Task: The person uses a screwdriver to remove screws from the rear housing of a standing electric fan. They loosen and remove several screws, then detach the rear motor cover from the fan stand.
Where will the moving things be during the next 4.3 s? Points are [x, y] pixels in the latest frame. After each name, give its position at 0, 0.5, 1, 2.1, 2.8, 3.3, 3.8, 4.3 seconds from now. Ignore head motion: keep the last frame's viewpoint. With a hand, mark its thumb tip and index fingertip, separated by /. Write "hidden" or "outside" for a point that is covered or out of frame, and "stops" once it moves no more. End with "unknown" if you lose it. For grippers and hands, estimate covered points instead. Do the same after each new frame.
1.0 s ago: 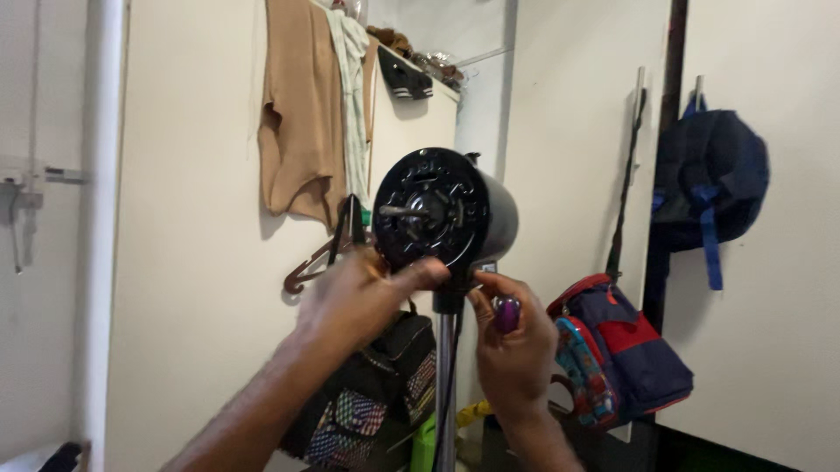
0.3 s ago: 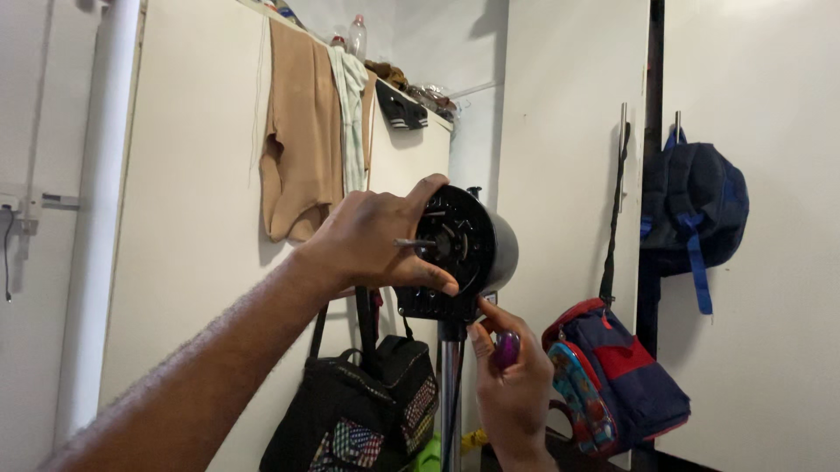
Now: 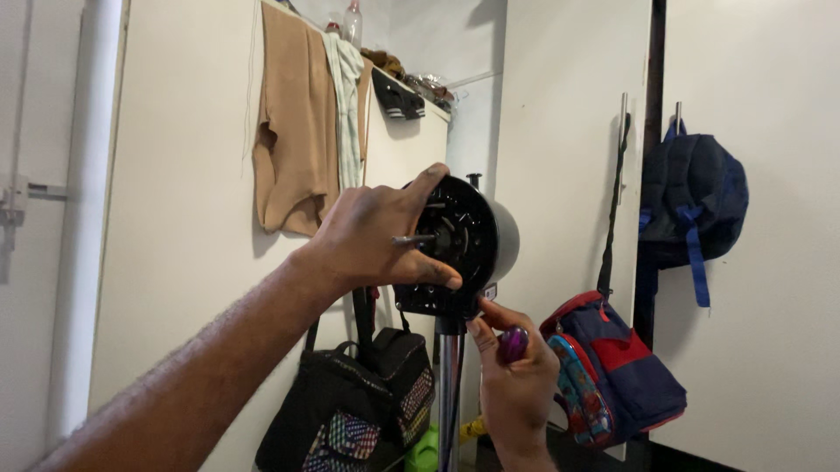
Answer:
black standing fan motor head: [451, 243] [445, 242] [449, 242] [475, 240] [501, 242] [497, 242] stops
purple-handled screwdriver: [512, 347] [517, 345] [521, 357] [567, 351] [554, 323] [564, 323] [576, 343] [576, 346]
small metal screw: [478, 315] hidden hidden [511, 316] hidden hidden hidden [520, 314]
left hand: [458, 294]/[436, 163] [453, 307]/[430, 167] [460, 307]/[431, 167] [494, 300]/[456, 171] [518, 296]/[483, 173] stops
right hand: [476, 323]/[482, 307] [479, 323]/[482, 306] [484, 327]/[489, 312] [523, 321]/[530, 313] [534, 321]/[543, 308] [525, 315]/[540, 314] stops

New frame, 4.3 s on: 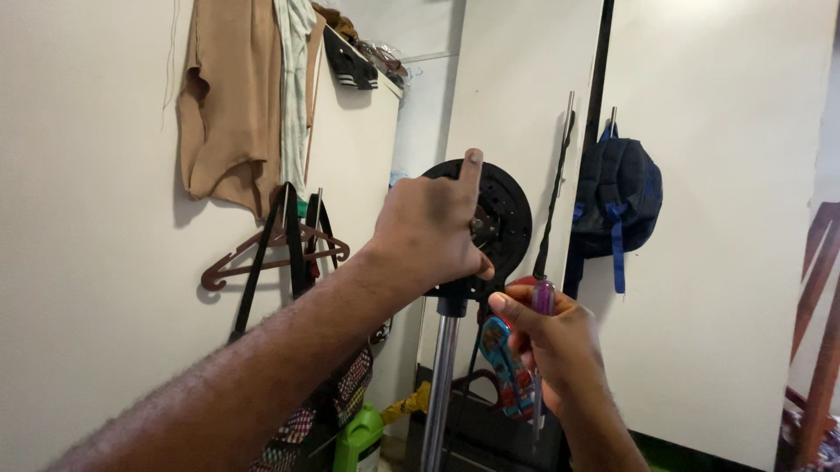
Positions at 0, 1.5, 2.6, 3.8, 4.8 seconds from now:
purple-handled screwdriver: [541, 330] [634, 339] [588, 344] [574, 304] [583, 305]
right hand: [494, 301]/[503, 300] [631, 338]/[670, 319] [558, 344]/[619, 329] [590, 303]/[619, 274] [584, 314]/[623, 241]

